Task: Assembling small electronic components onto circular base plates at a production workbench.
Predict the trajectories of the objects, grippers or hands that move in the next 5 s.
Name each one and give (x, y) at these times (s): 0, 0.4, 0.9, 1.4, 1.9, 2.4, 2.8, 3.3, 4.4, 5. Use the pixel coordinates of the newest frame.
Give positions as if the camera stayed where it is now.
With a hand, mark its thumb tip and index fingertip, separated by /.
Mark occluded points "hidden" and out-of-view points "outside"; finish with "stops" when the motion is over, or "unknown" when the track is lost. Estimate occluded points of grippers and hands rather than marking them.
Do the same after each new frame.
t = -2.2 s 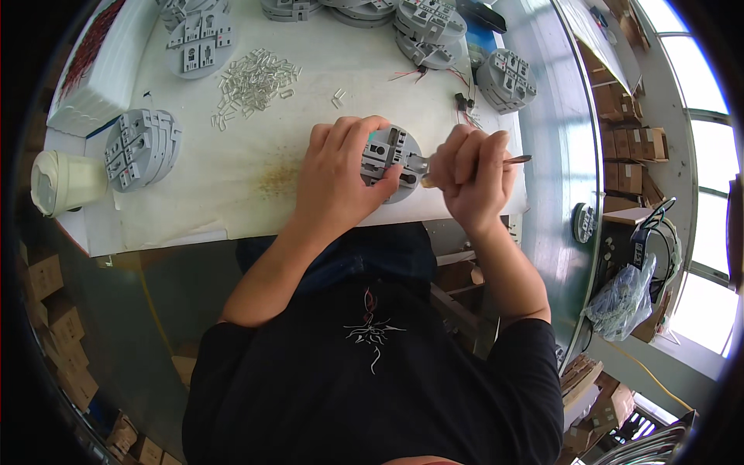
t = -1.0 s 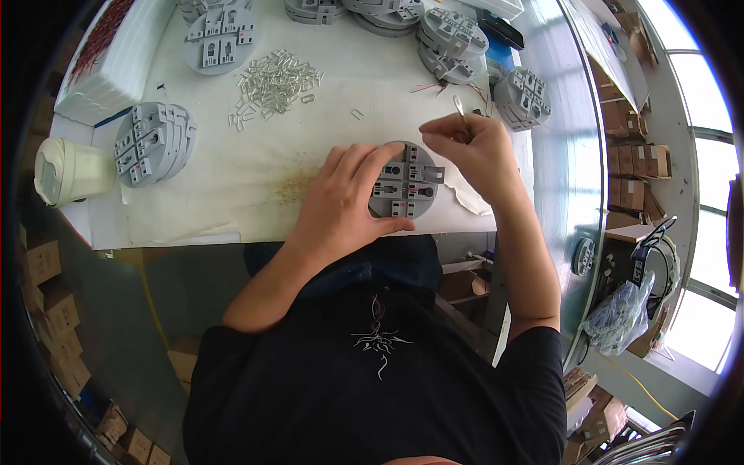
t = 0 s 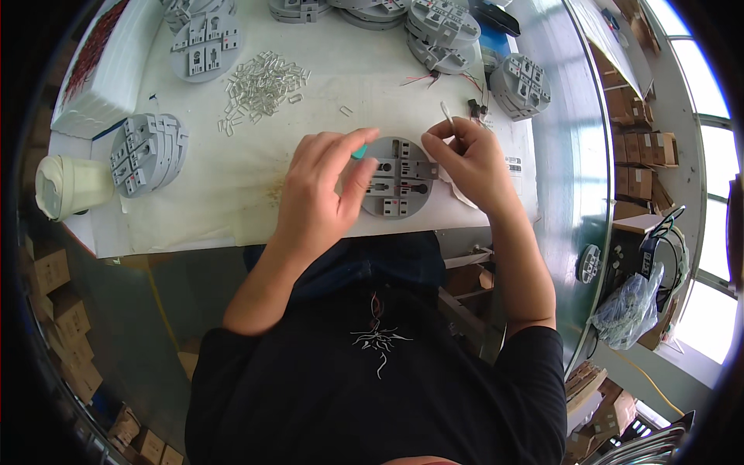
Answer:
gray circular base plate: (396, 178) (401, 179) (411, 182) (390, 179) (395, 179) (391, 180) (389, 182) (388, 184) (394, 181) (594, 144)
flat metal screwdriver tool: (455, 133) (458, 142) (493, 155) (424, 172) (391, 185) (383, 185) hidden hidden hidden hidden
small green block: (360, 150) (406, 147) hidden hidden hidden hidden hidden hidden hidden hidden
left hand: (392, 184)/(374, 125) (405, 157)/(402, 141) (398, 219)/(416, 154) (397, 231)/(374, 149) (397, 227)/(370, 140) (399, 228)/(372, 143) (400, 227)/(370, 145) (401, 228)/(370, 147) (371, 222)/(360, 158) (353, 172)/(360, 159)
right hand: (425, 139)/(431, 142) (433, 127)/(431, 136) (509, 100)/(476, 131) (412, 171)/(441, 194) (391, 185)/(422, 205) (386, 187)/(417, 203) (388, 197)/(414, 204) (388, 196)/(415, 207) (391, 190)/(413, 198) (601, 148)/(598, 155)

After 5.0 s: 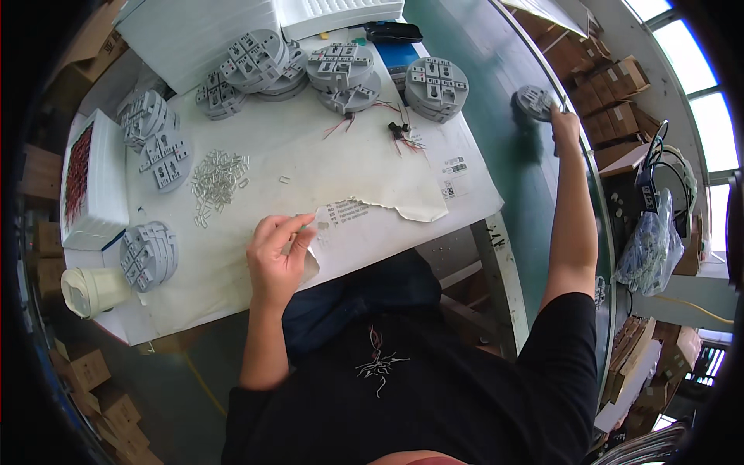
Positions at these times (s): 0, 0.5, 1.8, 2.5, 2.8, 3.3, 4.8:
gray circular base plate: (535, 103) (473, 171) stops
gray circular base plate: (437, 84) (433, 79) (322, 221) (320, 223) (321, 223) (322, 222) (327, 225)
flat metal screwdriver tool: hidden (471, 90) (346, 154) (342, 163) (341, 161) (340, 158) (343, 117)
small green block: hidden hidden (295, 201) (297, 201) (295, 200) (293, 201) (323, 196)
left hand: (308, 229)/(309, 217) (312, 233)/(309, 218) (343, 252)/(307, 202) (343, 252)/(310, 201) (342, 252)/(308, 201) (341, 255)/(307, 202) (330, 209)/(322, 185)
right hand: (551, 102)/(554, 111) (447, 95)/(450, 89) (331, 186)/(340, 183) (327, 194)/(345, 189) (322, 188)/(344, 184) (321, 186)/(346, 185) (361, 114)/(345, 114)

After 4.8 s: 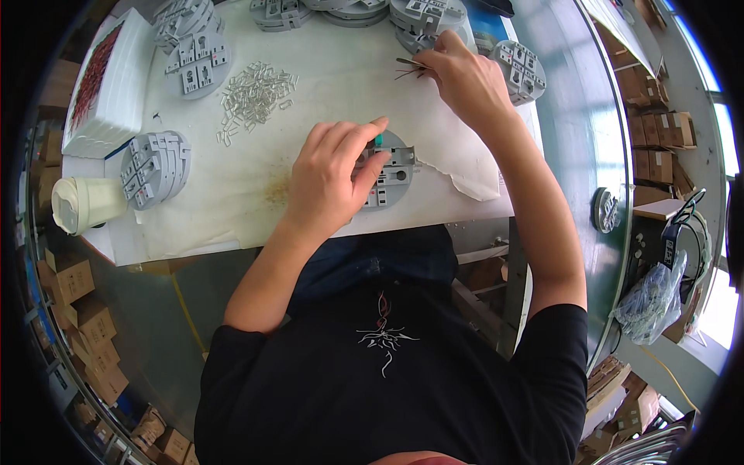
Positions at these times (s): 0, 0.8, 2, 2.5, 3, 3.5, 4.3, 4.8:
gray circular base plate: (379, 170) (379, 170) (369, 170) (404, 172) (379, 182) (391, 172) stops
flat metal screwdriver tool: (418, 65) (459, 161) (439, 171) (513, 144) (440, 164) (393, 180) (387, 178) hidden
black component with red wires: (423, 70) (405, 148) hidden hidden hidden hidden hidden hidden
left hand: (382, 156)/(382, 127) (394, 162)/(393, 155) (382, 175)/(378, 159) (408, 200)/(416, 120) (383, 232)/(361, 156) (394, 220)/(369, 136) (401, 218)/(368, 137) (404, 219)/(371, 140)
right hand: (439, 68)/(422, 63) (410, 163)/(408, 139) (415, 135)/(407, 176) (597, 106)/(516, 155) (403, 171)/(435, 189) (396, 180)/(428, 195) (389, 182)/(428, 195) (380, 186)/(422, 200)

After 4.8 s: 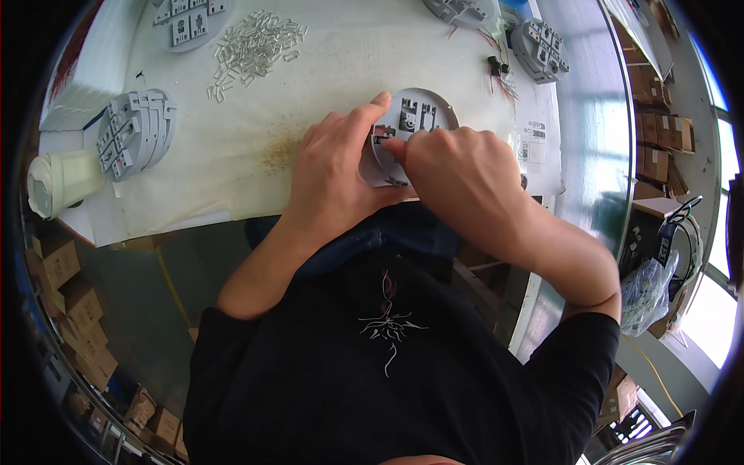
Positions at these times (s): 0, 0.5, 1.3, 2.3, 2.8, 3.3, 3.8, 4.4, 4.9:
gray circular base plate: (414, 136) (411, 139) (600, 82) (626, 159) stops
gray circular base plate: (543, 48) (543, 48) (543, 48) (393, 138) (407, 140) (406, 137) (406, 137) (406, 137) (412, 142)
flat metal screwdriver tool: hidden hidden (623, 108) (476, 117) (557, 93) (500, 144) (507, 155) (451, 153) (530, 154)
small green block: hidden hidden hidden (379, 106) (382, 103) (388, 117) (407, 146) (396, 108) (389, 85)
black component with red wires: hidden hidden (509, 70) (509, 70) (517, 69) (444, 131) (450, 147) (444, 153) (440, 156)
left hand: (416, 190)/(388, 101) (416, 195)/(384, 101) (347, 135)/(353, 117) (391, 174)/(404, 102) (428, 175)/(419, 101) (415, 141)/(412, 125) (439, 156)/(440, 153) (405, 155)/(409, 128) (417, 147)/(410, 87)
right hand: (393, 153)/(436, 171) (396, 150)/(441, 168) (613, 93)/(626, 92) (463, 122)/(462, 109) (520, 68)/(512, 65) (449, 134)/(437, 116) (452, 160)/(451, 130) (448, 157)/(444, 139) (464, 133)/(460, 152)

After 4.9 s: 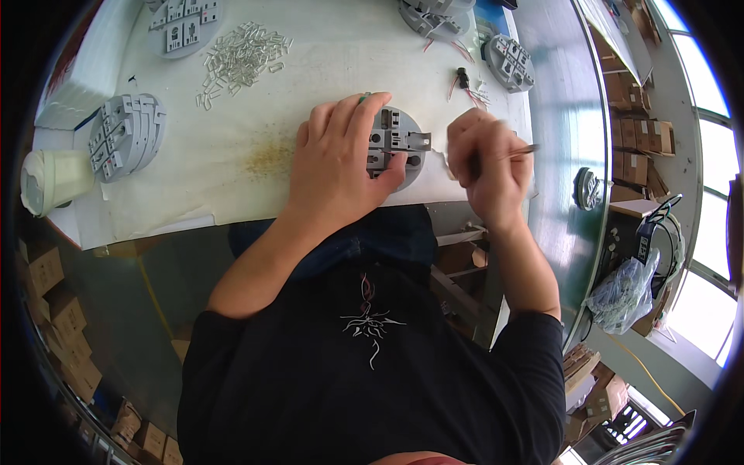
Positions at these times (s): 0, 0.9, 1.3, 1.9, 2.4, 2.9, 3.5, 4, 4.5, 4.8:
gray circular base plate: (387, 150) (392, 153) (392, 150) (384, 150) (383, 150) (382, 152) (387, 150) (382, 155) (397, 131) (396, 144)
flat metal screwdriver tool: (500, 157) (286, 43) (385, 31) (428, 78) (444, 79) (415, 99) (456, 121) (454, 117) (491, 124) (451, 134)
small green block: (366, 95) (375, 107) (374, 107) (356, 102) (357, 104) (355, 102) (375, 115) (365, 116) (355, 117) hidden
small U-shaped metal clip: hidden hidden (351, 56) (390, 104) hidden hidden hidden hidden hidden hidden
left hand: (392, 155)/(386, 97) (401, 196)/(389, 106) (400, 192)/(396, 105) (395, 187)/(381, 102) (392, 189)/(382, 104) (391, 189)/(381, 103) (385, 129)/(374, 102) (382, 140)/(372, 114) (408, 173)/(412, 109) (395, 185)/(368, 104)
right hand: (435, 139)/(433, 158) (288, 67)/(286, 57) (355, 54)/(353, 45) (400, 105)/(403, 91) (399, 98)/(415, 93) (387, 117)/(409, 124) (429, 98)/(426, 118) (432, 90)/(420, 113) (501, 81)/(472, 123) (407, 147)/(438, 169)

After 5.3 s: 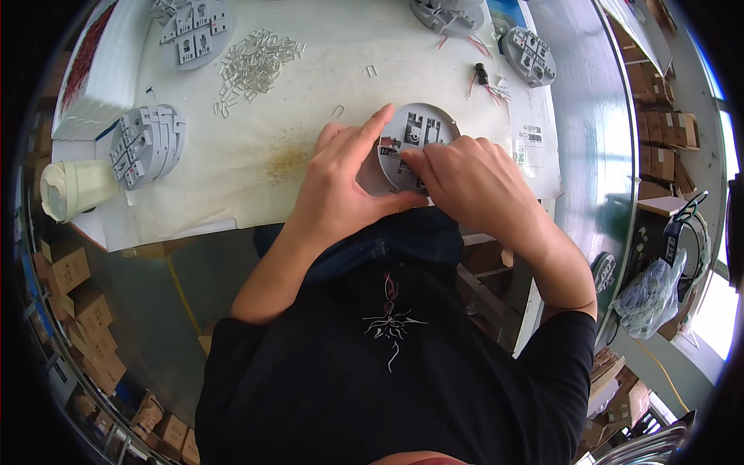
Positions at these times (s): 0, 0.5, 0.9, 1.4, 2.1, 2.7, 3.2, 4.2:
gray circular base plate: (417, 148) (418, 146) (417, 146) (418, 149) (417, 147) (418, 149) (418, 149) (621, 128)
flat metal screwdriver tool: (407, 156) (407, 154) (405, 152) (419, 154) (406, 154) hidden hidden (549, 91)
left hand: (413, 199)/(395, 105) (414, 196)/(392, 105) (415, 194)/(394, 105) (416, 196)/(392, 107) (418, 195)/(395, 106) (422, 197)/(395, 112) (391, 193)/(387, 118) (377, 151)/(375, 131)
right hand: (410, 156)/(443, 179) (414, 157)/(445, 177) (413, 152)/(447, 169) (421, 154)/(454, 175) (408, 156)/(443, 175) (405, 166)/(444, 177) (416, 198)/(433, 176) (523, 79)/(531, 72)

